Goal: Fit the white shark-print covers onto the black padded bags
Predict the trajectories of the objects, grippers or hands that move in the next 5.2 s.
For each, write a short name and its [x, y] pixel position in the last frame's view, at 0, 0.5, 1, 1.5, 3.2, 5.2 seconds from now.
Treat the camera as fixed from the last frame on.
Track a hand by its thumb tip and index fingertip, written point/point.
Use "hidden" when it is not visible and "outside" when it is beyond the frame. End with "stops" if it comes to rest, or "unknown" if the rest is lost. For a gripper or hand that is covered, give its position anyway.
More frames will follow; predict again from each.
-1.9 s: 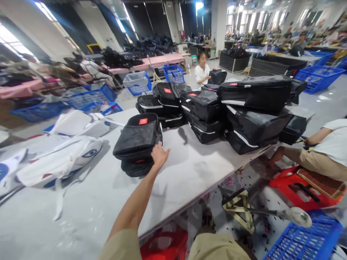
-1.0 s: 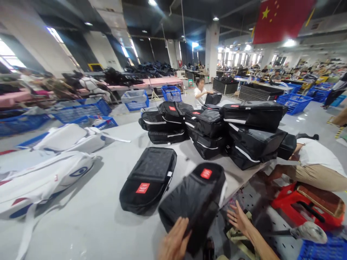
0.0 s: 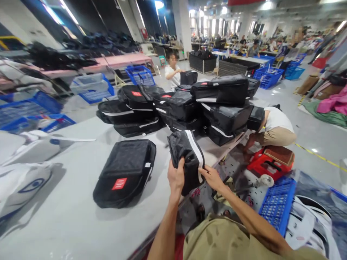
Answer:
inside-out shark backpack with black lining: [186, 159] [187, 157] [179, 159] [178, 160] [192, 169] [266, 177]
left hand: [182, 157]/[179, 156] [179, 155]/[180, 157] [168, 160]/[168, 160] [167, 163]/[168, 164] [168, 162]/[167, 162] [263, 160]/[256, 166]
right hand: [199, 166]/[198, 170] [199, 160]/[200, 161] [193, 170]/[197, 171] [193, 175]/[194, 165] [225, 167]/[221, 171] [275, 158]/[280, 171]

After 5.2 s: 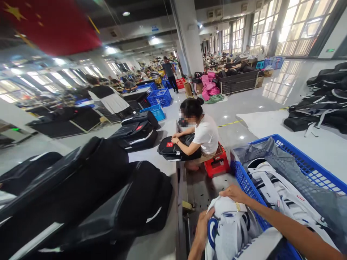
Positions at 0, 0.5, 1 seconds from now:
inside-out shark backpack with black lining: [233, 230] [242, 254] [234, 259]
left hand: [214, 207]/[216, 217] [218, 225]/[224, 235] [201, 234]/[201, 231]

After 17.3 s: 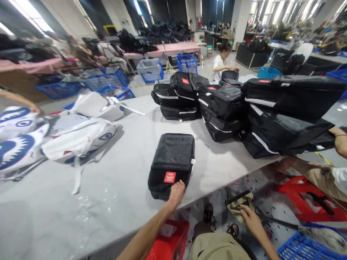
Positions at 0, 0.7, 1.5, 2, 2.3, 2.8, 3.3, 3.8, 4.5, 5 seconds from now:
inside-out shark backpack with black lining: [172, 164] [213, 177] [241, 160] [239, 160] [238, 160] [240, 160] [241, 161] [241, 162] [231, 165] [229, 165]
left hand: [179, 189]/[181, 181] [213, 205]/[218, 196] [238, 183]/[233, 169] [240, 182]/[236, 172] [239, 182]/[236, 173] [247, 175]/[243, 177] [247, 176]/[241, 176] [247, 179]/[242, 172] [208, 180]/[207, 186] [201, 160]/[202, 163]
right hand: [241, 212]/[238, 208] [212, 190]/[209, 182] [254, 157]/[260, 141] [248, 146]/[251, 135] [250, 148]/[249, 141] [251, 151]/[250, 142] [251, 151]/[254, 141] [252, 152]/[255, 140] [251, 155]/[250, 141] [254, 158]/[254, 145]

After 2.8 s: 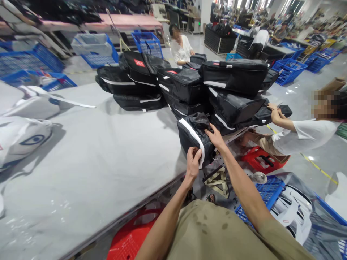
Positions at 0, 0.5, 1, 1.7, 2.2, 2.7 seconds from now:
inside-out shark backpack with black lining: [196, 139] [196, 140] [196, 140] [190, 145] [188, 146] [184, 159]
left hand: [199, 150]/[198, 152] [200, 151]/[197, 152] [199, 153]/[196, 149] [171, 163]/[171, 169] [162, 147]/[165, 149] [169, 166]/[165, 156]
right hand: [205, 129]/[206, 122] [205, 130]/[209, 121] [205, 130]/[208, 120] [204, 132]/[203, 121] [207, 134]/[207, 124] [198, 132]/[199, 121]

